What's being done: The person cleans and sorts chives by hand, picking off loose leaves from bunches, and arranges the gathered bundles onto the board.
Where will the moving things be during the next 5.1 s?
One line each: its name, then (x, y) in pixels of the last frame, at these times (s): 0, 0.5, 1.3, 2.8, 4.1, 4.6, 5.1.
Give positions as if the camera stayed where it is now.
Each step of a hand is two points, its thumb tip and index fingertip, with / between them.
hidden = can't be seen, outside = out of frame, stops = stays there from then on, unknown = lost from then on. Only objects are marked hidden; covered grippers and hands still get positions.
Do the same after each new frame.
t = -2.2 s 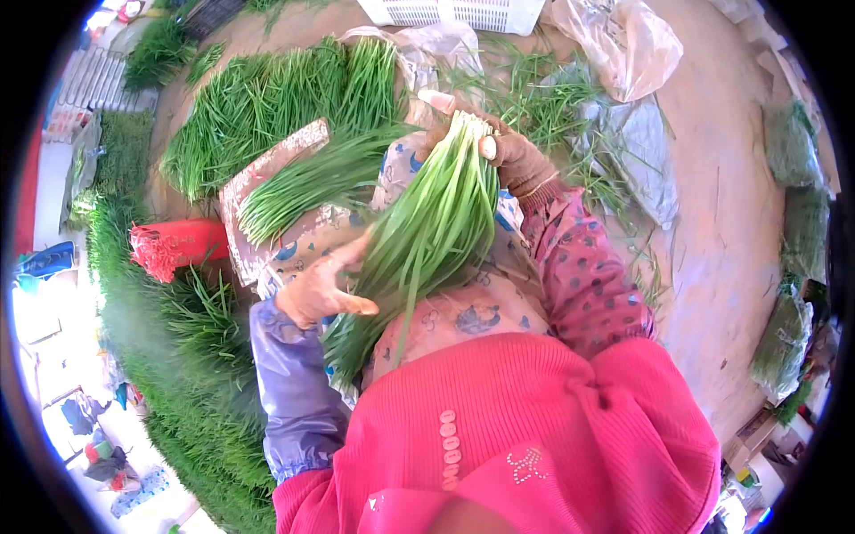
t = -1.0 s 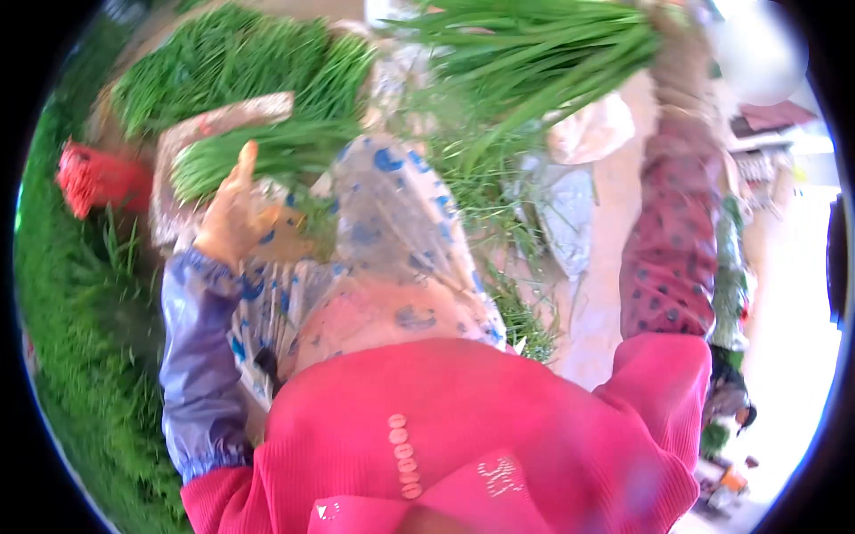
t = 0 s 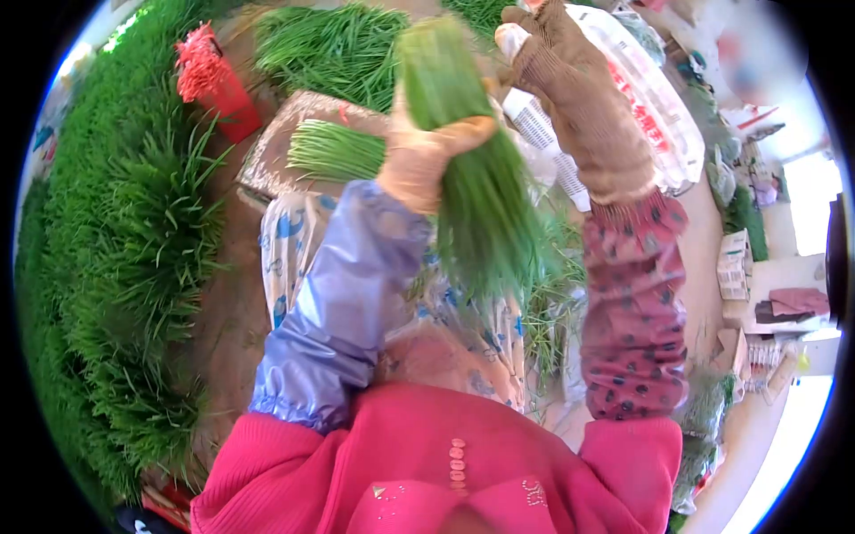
bunch of green chives: (468, 160) (407, 175) (348, 157) (376, 182) (440, 189) stops
bunch of green chives: hidden hidden hidden (474, 125) (476, 153) (481, 148) (499, 168)
left hand: (490, 125)/(454, 57) (378, 126)/(402, 119) (333, 159)/(327, 157) (314, 174)/(342, 135) (467, 159)/(472, 136) (484, 145)/(492, 127) (498, 185)/(504, 171)
right hand: (509, 43)/(504, 17) (387, 212)/(410, 127) (352, 159)/(347, 126) (497, 160)/(501, 152) (492, 140)/(489, 146) (500, 146)/(496, 144) (500, 163)/(502, 161)

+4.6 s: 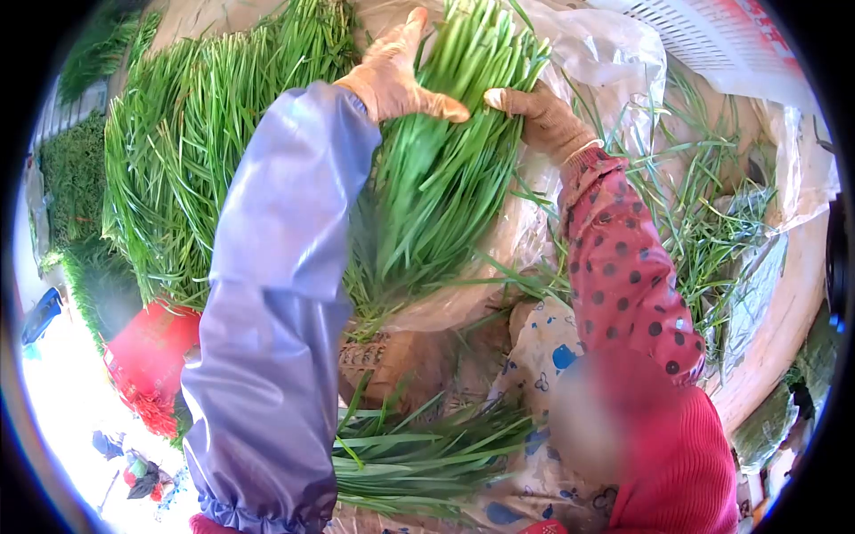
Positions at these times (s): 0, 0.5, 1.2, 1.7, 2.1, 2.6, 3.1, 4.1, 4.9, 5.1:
bunch of green chives: (448, 147) (531, 172) (530, 226) (497, 205) (493, 214) (660, 272) (737, 417) (702, 481) (703, 342) (688, 317)
left hand: (450, 113)/(431, 37) (550, 190)/(543, 124) (469, 115)/(430, 68) (470, 156)/(484, 138) (474, 190)/(495, 153) (220, 304)/(200, 231) outside unknown
right hand: (491, 93)/(474, 76) (523, 161)/(525, 118) (558, 175)/(560, 149) (546, 158)/(541, 128) (474, 237)/(485, 141) (762, 245)/(776, 194) unknown

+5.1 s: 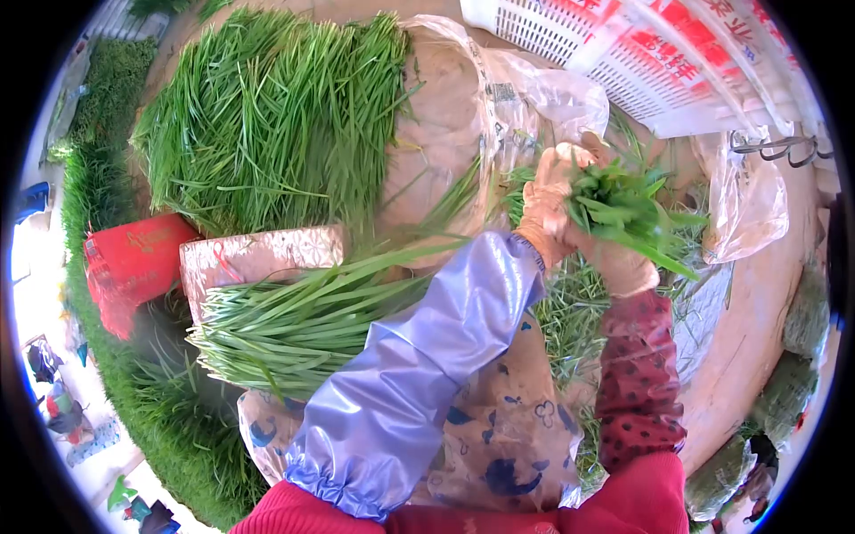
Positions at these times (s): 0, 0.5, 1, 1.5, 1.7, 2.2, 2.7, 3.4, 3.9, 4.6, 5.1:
bunch of green chives: (594, 203) (578, 182) (717, 484) (591, 519) outside (518, 529) outside outside outside outside outside
left hand: (584, 226)/(589, 178) (577, 421)/(584, 324) (636, 522)/(655, 439) outside/(612, 507) outside outside outside outside (409, 531)/outside outside outside
right hand: (561, 215)/(582, 157) (575, 182)/(592, 176) (753, 474)/(758, 452) outside outside/(549, 531) (670, 436)/(672, 415) outside/(643, 514) (721, 424)/(718, 416) outside/(658, 500) (644, 471)/(651, 457) (581, 480)/(591, 452)

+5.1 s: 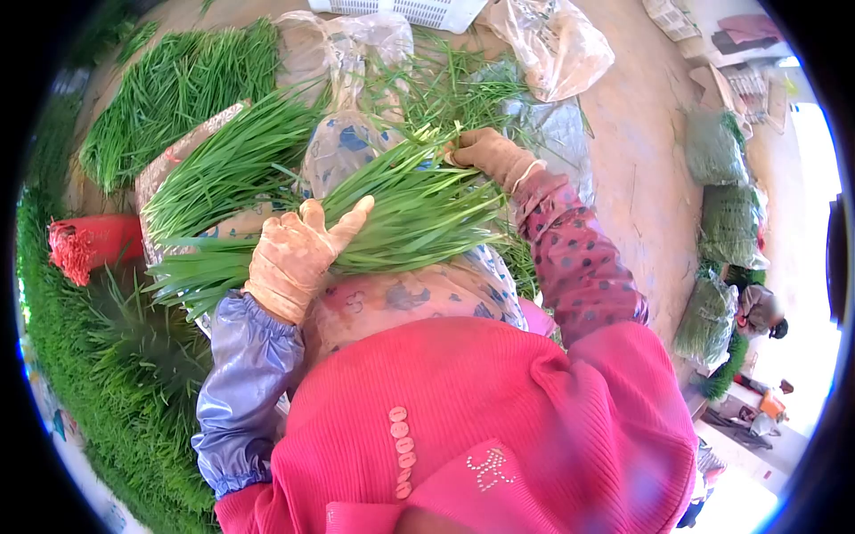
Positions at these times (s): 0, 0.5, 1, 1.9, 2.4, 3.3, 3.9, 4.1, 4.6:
bunch of green chives: (374, 220) (385, 222) (380, 227) (368, 215) (376, 181) (316, 180) (338, 183) (333, 186) (332, 192)
left hand: (304, 229)/(371, 198) (318, 222)/(380, 195) (290, 244)/(356, 216) (289, 237)/(338, 204) (314, 263)/(315, 230) (288, 299)/(304, 248) (292, 313)/(316, 264) (299, 301)/(311, 255) (298, 301)/(308, 254)
right hand: (445, 160)/(449, 155) (447, 169)/(440, 133) (532, 103)/(523, 100) (621, 61)/(575, 23) (443, 149)/(432, 130) (485, 39)/(476, 28) (394, 78)/(368, 44) (409, 64)/(390, 38) (409, 95)/(401, 70)

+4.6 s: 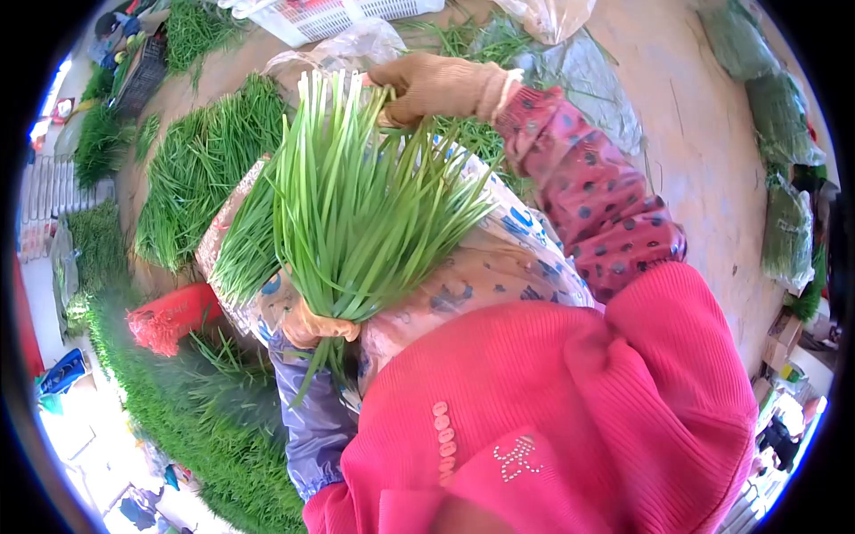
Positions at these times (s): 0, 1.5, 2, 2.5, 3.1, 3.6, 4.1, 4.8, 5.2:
bunch of green chives: (355, 220) (345, 216) (354, 218) (344, 225) (339, 230) (339, 230) (305, 203) (306, 180) (306, 204)
left hand: (352, 327)/(354, 281) (358, 313)/(345, 281) (362, 311)/(353, 288) (352, 317)/(348, 288) (345, 318)/(343, 296) (343, 326)/(343, 302) (318, 311)/(324, 284) (324, 312)/(327, 273) (316, 314)/(327, 292)
right hand: (382, 109)/(369, 86) (422, 163)/(399, 115) (442, 107)/(439, 99) (457, 129)/(454, 100) (505, 80)/(506, 78) (417, 127)/(418, 114) (451, 221)/(444, 243) (363, 37)/(334, 12) outside

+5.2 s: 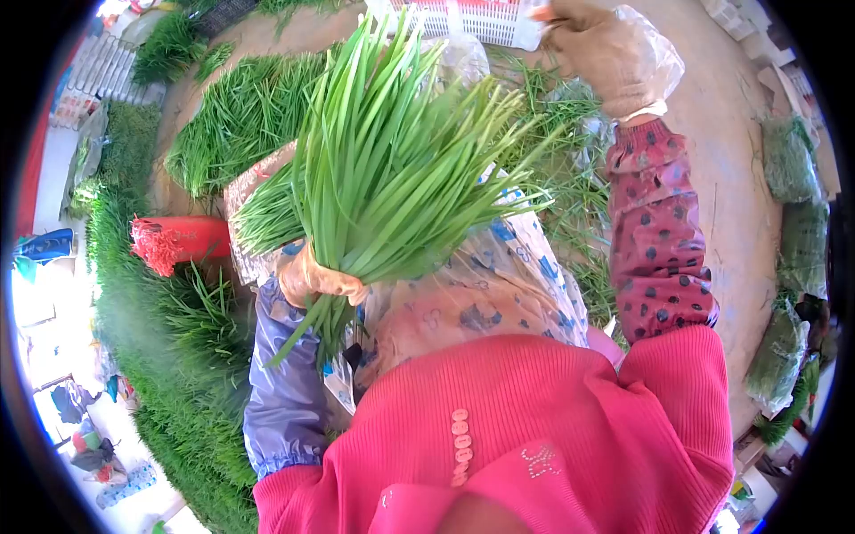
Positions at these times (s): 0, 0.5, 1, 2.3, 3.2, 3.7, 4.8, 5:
bunch of green chives: (381, 180) (374, 169) (415, 196) (433, 160) (451, 149) (410, 256) (412, 244) (405, 230)
left hand: (350, 286)/(369, 269) (366, 250)/(385, 230) (370, 298)/(384, 258) (389, 239)/(407, 201) (344, 223)/(382, 123) (361, 326)/(380, 279) (416, 274)/(415, 234) (407, 273)/(402, 233)
right hand: (536, 38)/(521, 18) (424, 136)/(421, 125) (609, 73)/(613, 66) (585, 86)/(560, 80) (453, 98)/(412, 105) (392, 138)/(401, 167) (425, 205)/(439, 207) (435, 139)/(436, 162)

